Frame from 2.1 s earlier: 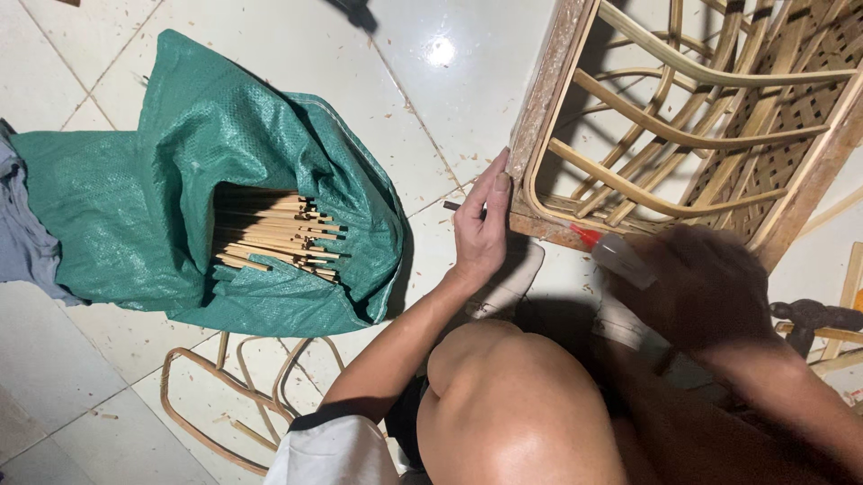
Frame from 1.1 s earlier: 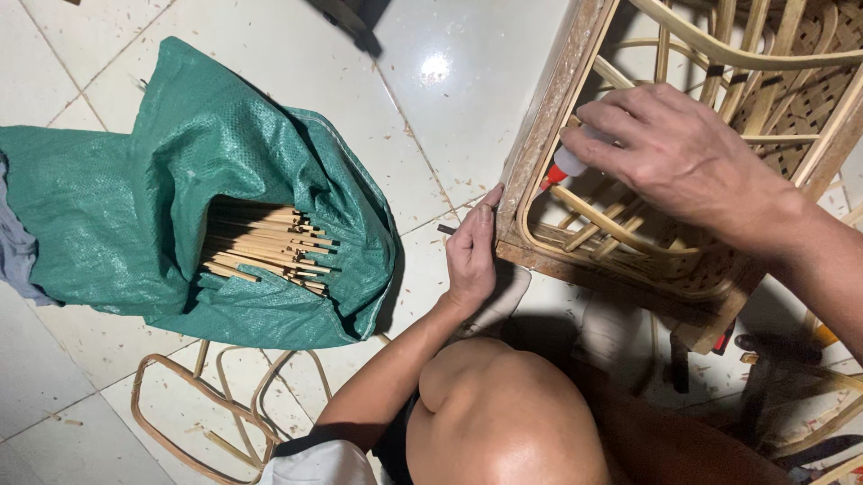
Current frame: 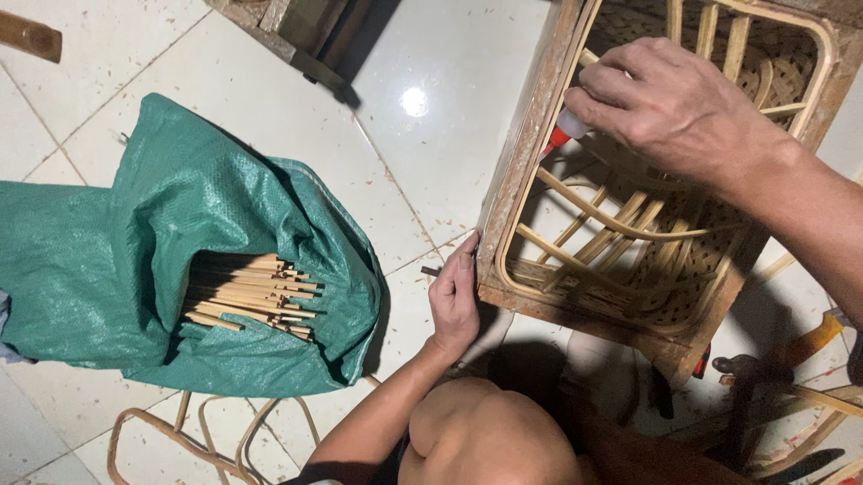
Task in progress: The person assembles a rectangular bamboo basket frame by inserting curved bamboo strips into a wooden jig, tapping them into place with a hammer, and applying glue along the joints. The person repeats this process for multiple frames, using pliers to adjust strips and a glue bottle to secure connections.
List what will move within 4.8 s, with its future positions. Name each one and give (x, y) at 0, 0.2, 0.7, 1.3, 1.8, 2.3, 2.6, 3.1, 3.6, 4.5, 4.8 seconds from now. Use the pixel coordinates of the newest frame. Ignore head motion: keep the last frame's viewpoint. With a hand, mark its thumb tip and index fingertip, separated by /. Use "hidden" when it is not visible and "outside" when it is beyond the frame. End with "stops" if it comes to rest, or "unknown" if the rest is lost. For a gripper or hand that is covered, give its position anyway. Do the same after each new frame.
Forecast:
small glue bottle with red nozzle: (569, 125) (587, 76) (607, 24) outside outside (706, 0) (724, 5) (768, 20) (808, 41) outside (801, 173)
wooden jig holding a bamboo basket: (654, 175) (658, 170) (654, 166) (649, 163) (636, 166) (629, 171) (627, 170) (625, 169) (621, 173) (609, 172) (594, 163)
left hand: (464, 258)/(473, 235) (463, 260)/(472, 239) (464, 259)/(472, 236) (468, 262)/(472, 236) (467, 262)/(469, 236) (467, 260)/(469, 234) (467, 261)/(468, 235) (463, 258)/(462, 231) (457, 258)/(456, 233) (459, 251)/(458, 228) (452, 247)/(451, 226)
right hand: (607, 98)/(578, 84) (635, 51)/(601, 37) outside outside outside (708, 26)/outside (726, 35)/outside (766, 43)/outside (808, 63)/(835, 23) (843, 153)/(862, 139) (810, 181)/(773, 192)

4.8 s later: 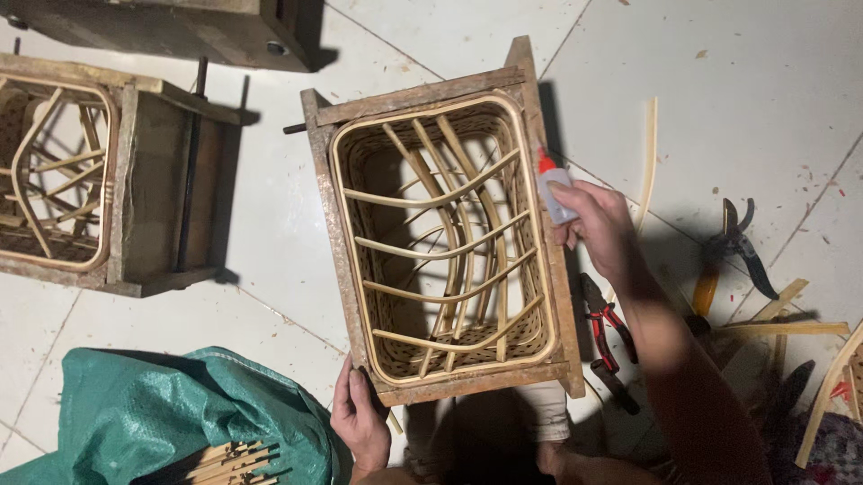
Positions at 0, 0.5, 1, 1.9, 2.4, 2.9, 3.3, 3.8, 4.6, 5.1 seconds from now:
small glue bottle with red nozzle: (556, 190) (551, 182) (555, 161) (563, 243) (566, 301) (563, 307) (556, 262) (576, 370) (580, 346) (599, 361)
wooden jig holding a bamboo basket: (442, 240) (441, 244) (443, 244) (442, 240) (430, 228) (432, 234) (436, 234) (428, 228) (438, 233) (438, 249)
left hand: (356, 378)/(354, 356) (354, 384)/(350, 363) (356, 385)/(353, 362) (353, 382)/(349, 360) (347, 380)/(342, 358) (349, 382)/(344, 359) (351, 380)/(346, 358) (345, 377)/(340, 355) (348, 376)/(341, 353) (391, 376)/(351, 339)
right hand: (562, 195)/(551, 211) (557, 176)/(546, 197) (552, 158)/(559, 183) (566, 241)/(562, 264) (567, 298)/(561, 312) (562, 299)/(558, 310) (557, 263)/(557, 287) (574, 370)/(566, 368) (575, 352)/(574, 355) (608, 375)/(601, 343)

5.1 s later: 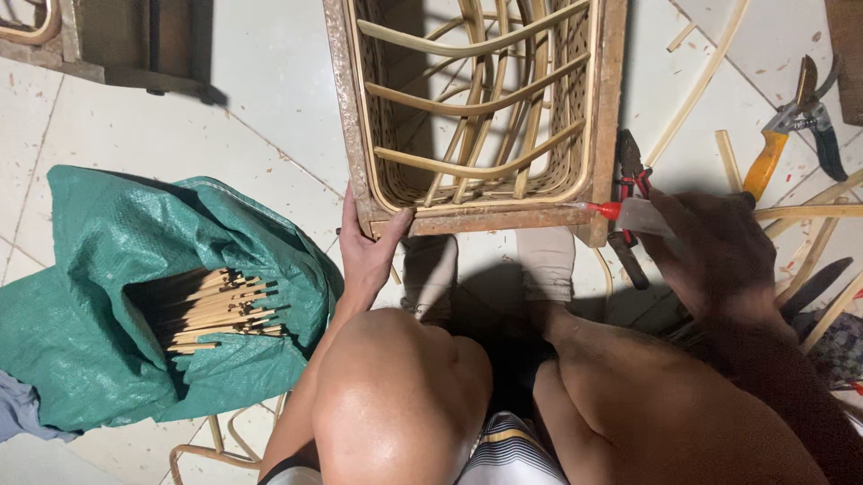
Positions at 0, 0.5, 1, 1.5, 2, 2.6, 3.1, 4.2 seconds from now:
small glue bottle with red nozzle: (639, 217) (642, 199) (637, 206) (592, 219) (574, 223) (547, 219) (522, 215) (552, 111)
wooden jig holding a bamboo basket: (479, 74) (471, 75) (477, 78) (473, 82) (480, 81) (479, 79) (471, 71) (421, 57)
left hand: (406, 213)/(367, 173) (402, 211)/(366, 172) (403, 213)/(365, 172) (402, 211)/(362, 169) (404, 210)/(365, 169) (396, 208)/(359, 170) (391, 208)/(352, 173) (278, 198)/(281, 183)
right hand: (644, 234)/(650, 194) (658, 225)/(660, 185) (640, 233)/(644, 188) (603, 242)/(603, 207) (579, 247)/(575, 206) (557, 245)/(546, 200) (525, 242)/(523, 205) (524, 161)/(533, 121)

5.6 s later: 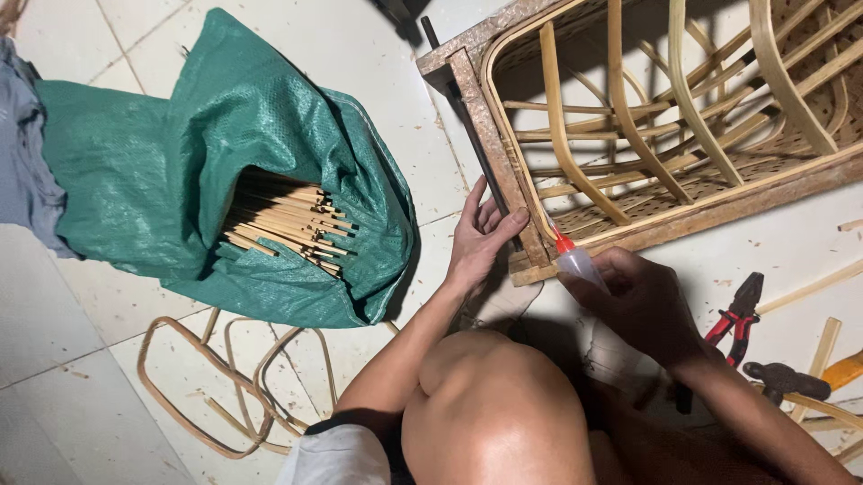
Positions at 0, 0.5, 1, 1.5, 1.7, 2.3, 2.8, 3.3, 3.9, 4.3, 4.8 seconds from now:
small glue bottle with red nozzle: (577, 265) (667, 286) (859, 371) (828, 318) (807, 309) (791, 253) stops
wooden jig holding a bamboo basket: (674, 115) (670, 117) (597, 139) (587, 138) (604, 137) (642, 106) (636, 89) (616, 85) (610, 103) (621, 84) (621, 79)
red and black pliers: (736, 321) (736, 321) (736, 321) (736, 321) (736, 321) (746, 321) (748, 302) (534, 191) (533, 188) (529, 192) (517, 140)
left hand: (523, 220)/(486, 179) (544, 241)/(481, 181) (476, 240)/(462, 203) (465, 220)/(461, 219) (467, 217)/(465, 214) (464, 206)/(451, 178) (480, 192)/(462, 163) (489, 191)/(470, 162) (484, 188)/(469, 160) (484, 183)/(468, 155) (491, 154)/(468, 125)
right hand: (574, 286)/(585, 281) (656, 317)/(669, 301) (765, 341)/(789, 334) (758, 297)/(786, 291) (741, 290)/(769, 282) (720, 353)/(762, 351) (741, 323)/(731, 296) (566, 247)/(596, 231) (568, 233)/(586, 210) (570, 231)/(593, 207) (550, 181)/(593, 198)

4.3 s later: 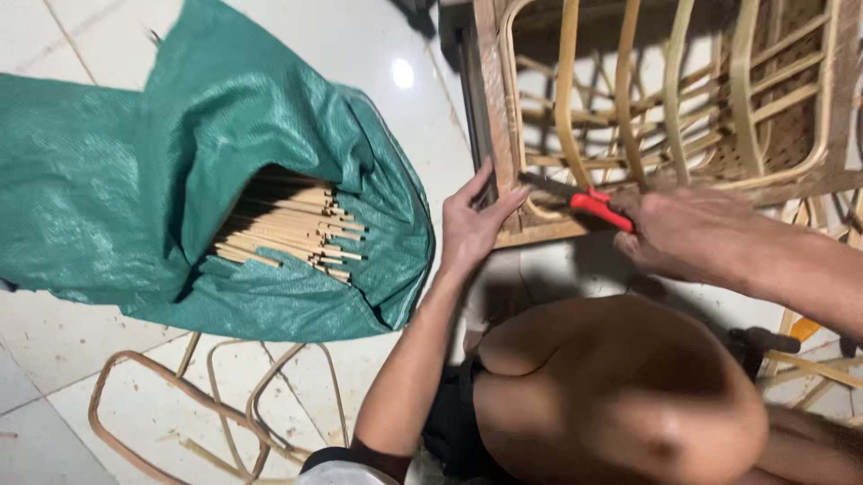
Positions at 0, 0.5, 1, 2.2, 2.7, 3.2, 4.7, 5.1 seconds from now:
small glue bottle with red nozzle: (780, 249) (780, 249) (780, 249) (780, 249) (755, 257) outside (838, 34) (819, 52)
wooden jig holding a bamboo basket: (667, 94) (667, 91) (666, 83) (643, 142) (635, 147) (629, 152) (620, 166) (617, 167)
red and black pliers: (583, 201) (575, 147) (572, 140) (712, 306) stops
left hand: (519, 190)/(491, 158) (525, 160)/(489, 127) (533, 154)/(492, 125) (506, 82)/(489, 42) (512, 88)/(491, 47) (516, 94)/(494, 44) (517, 96)/(499, 51) (518, 95)/(503, 47)
right hand: (628, 240)/(639, 215) (611, 191)/(654, 208) (607, 186)/(644, 179) (723, 309)/(756, 308) (726, 261)/(742, 265) (819, 253)/(847, 247) (854, 49)/outside (848, 67)/outside

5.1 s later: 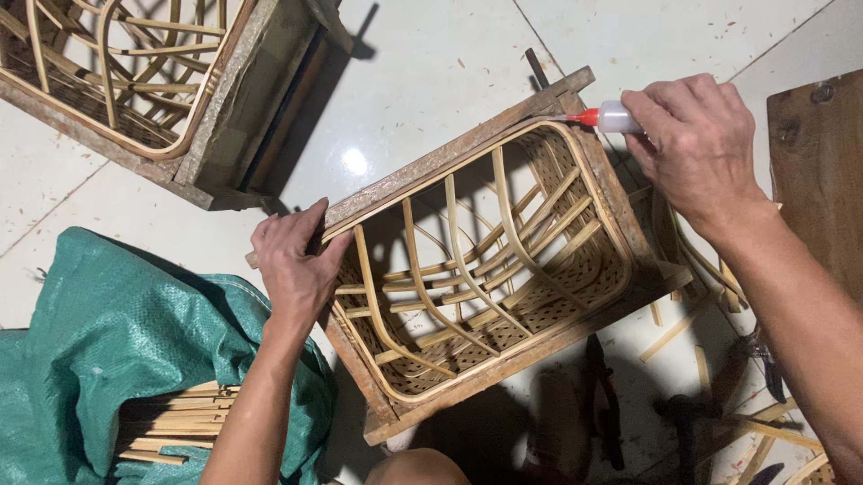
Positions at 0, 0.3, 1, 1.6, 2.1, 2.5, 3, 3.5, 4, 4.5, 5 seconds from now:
small glue bottle with red nozzle: (615, 117) (621, 123) (551, 130) (672, 343) (661, 356) stops
wooden jig holding a bamboo basket: (475, 263) (474, 262) (474, 264) (401, 225) (514, 256) (471, 230) (450, 230) (428, 263) (396, 254) (121, 246) (149, 72)
wooden jig holding a bamboo basket: (128, 74) (128, 74) (128, 74) (128, 74) (128, 74) (128, 74) outside outside outside stops
left hand: (352, 235)/(323, 201) (351, 234)/(322, 202) (347, 239)/(318, 210) (287, 247)/(261, 228) (384, 401)/(347, 368) (199, 313)/(165, 298) (83, 137)/(16, 135) outside (235, 365)/(266, 340) outside/(35, 268) unknown
right hand: (633, 136)/(631, 103) (630, 137)/(631, 105) (565, 144)/(557, 112) (689, 360)/(710, 347) (651, 398)/(679, 388) unknown

